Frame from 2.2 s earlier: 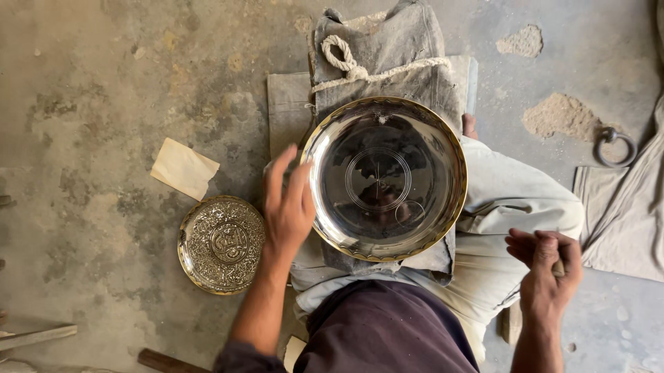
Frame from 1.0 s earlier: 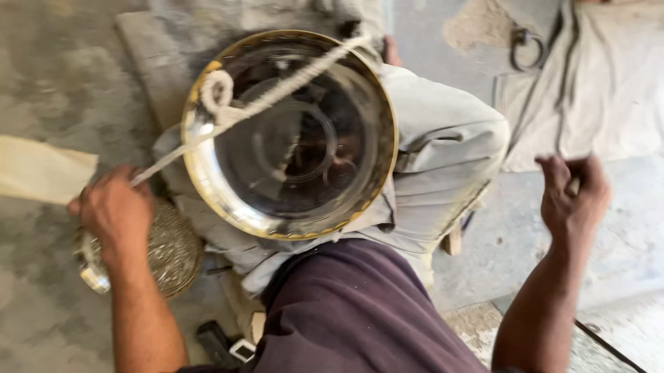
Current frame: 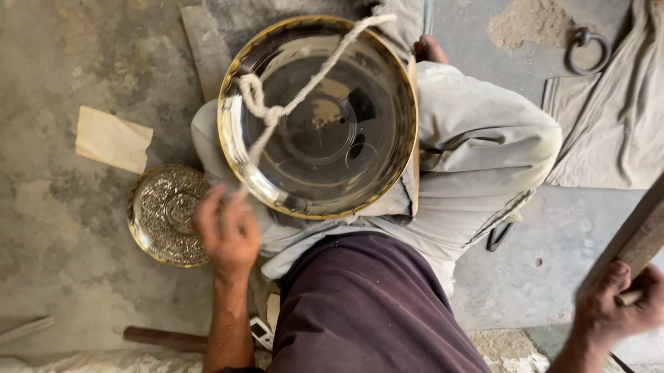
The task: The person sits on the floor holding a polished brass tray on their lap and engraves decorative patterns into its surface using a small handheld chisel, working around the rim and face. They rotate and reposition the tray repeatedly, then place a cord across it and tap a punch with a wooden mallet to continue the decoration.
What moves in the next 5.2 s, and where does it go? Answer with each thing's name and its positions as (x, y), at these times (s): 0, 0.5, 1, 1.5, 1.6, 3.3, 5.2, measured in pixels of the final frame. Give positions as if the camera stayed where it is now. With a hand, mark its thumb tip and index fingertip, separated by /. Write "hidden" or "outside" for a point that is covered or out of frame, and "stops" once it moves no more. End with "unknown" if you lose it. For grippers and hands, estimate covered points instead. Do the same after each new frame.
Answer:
polished brass-rimmed tray: (317, 117) (317, 117) (317, 117) (317, 117) (317, 117) (315, 149) (305, 152)
knotted white cord: (273, 115) (282, 134) (285, 150) (338, 170) (348, 156) (295, 162) (295, 162)
small metal chisel: (629, 297) (542, 241) (456, 249) (433, 83) (459, 89) (424, 143) (405, 103)
wooden support stick: (633, 243) (433, 221) (366, 207) stops
left hand: (241, 204)/(238, 192) (269, 204)/(285, 194) (281, 227)/(288, 212) (305, 197)/(300, 184) (284, 179)/(277, 171) (268, 63)/(259, 41) (259, 45)/outside
right hand: (613, 263)/(620, 265) (478, 246)/(499, 225) (404, 243)/(416, 228) (391, 66)/(407, 62) (419, 79)/(438, 77) (380, 187)/(409, 129) (380, 115)/(383, 109)

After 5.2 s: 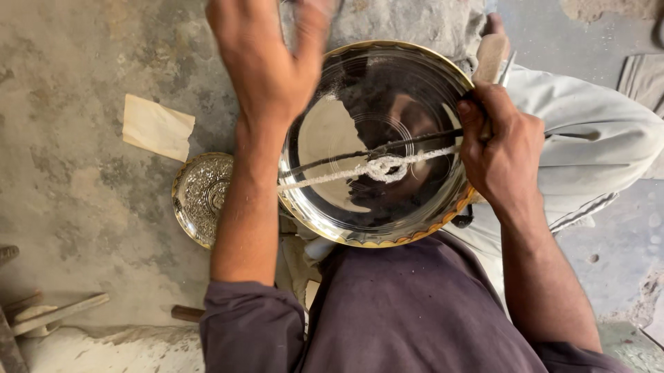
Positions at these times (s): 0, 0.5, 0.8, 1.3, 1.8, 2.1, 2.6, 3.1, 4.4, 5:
small metal chisel: (499, 88) (512, 87) (523, 86) (502, 93) (499, 105) (556, 137) (421, 220) (292, 85) (381, 26) (385, 37)
flat wooden mallet: (488, 64) (488, 64) (488, 64) (488, 64) (488, 64) (488, 64) (488, 64) (499, 91) (524, 26) (543, 22)
left hand: (341, 23)/outside (372, 63)/outside (340, 45)/outside (316, 44)/outside (311, 32)/outside (315, 49)/(279, 8) (414, 213)/(417, 199) (303, 89)/(286, 55) (390, 44)/(386, 9) (388, 55)/(387, 23)
right hand: (466, 101)/(469, 95) (472, 110)/(477, 103) (472, 101)/(480, 80) (472, 101)/(473, 65) (474, 105)/(479, 67) (540, 111)/(546, 85) (534, 202)/(544, 184) (469, 128)/(472, 115) (570, 34)/(574, 8) (556, 66)/(576, 30)

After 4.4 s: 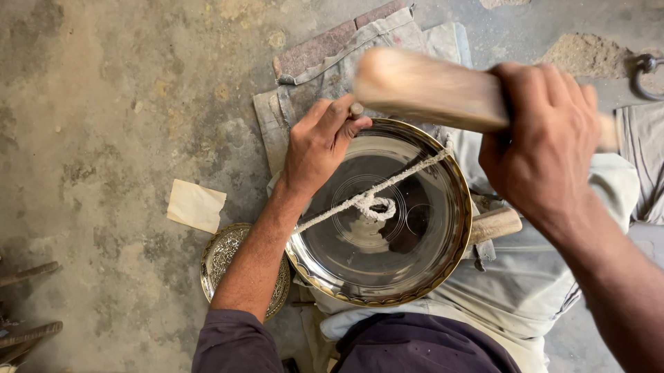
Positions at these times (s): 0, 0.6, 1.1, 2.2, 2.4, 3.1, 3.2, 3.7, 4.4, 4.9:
polished brass-rimmed tray: (376, 212) (376, 212) (376, 212) (376, 212) (363, 213) (382, 209) (384, 208) (385, 207) (388, 200) (386, 196)
knotted white cord: (366, 200) (366, 200) (366, 200) (366, 200) (366, 200) (366, 200) (366, 200) (366, 200) (345, 220) (307, 189)
small metal chisel: (356, 111) (362, 118) (352, 118) (265, 149) (271, 189) (282, 151) (286, 144) (306, 104) (282, 152) (262, 192)
flat wooden mallet: (472, 98) (479, 93) (460, 91) (479, 202) (462, 220) (499, 221) (507, 218) (506, 212) (504, 231) (532, 202)
left hand: (366, 123)/(357, 99) (368, 132)/(361, 108) (360, 133)/(351, 109) (282, 157)/(274, 148) (277, 198)/(269, 183) (290, 158)/(287, 140) (299, 152)/(294, 111) (313, 119)/(292, 69) (276, 278)/(275, 276) (280, 190)/(274, 185)
right hand: (507, 99)/(503, 81) (503, 124)/(507, 96) (507, 119)/(493, 90) (466, 245)/(492, 210) (454, 264)/(467, 224) (467, 249)/(478, 225) (468, 248)/(477, 220) (483, 237)/(486, 217) (489, 248)/(486, 237) (507, 231)/(518, 223)

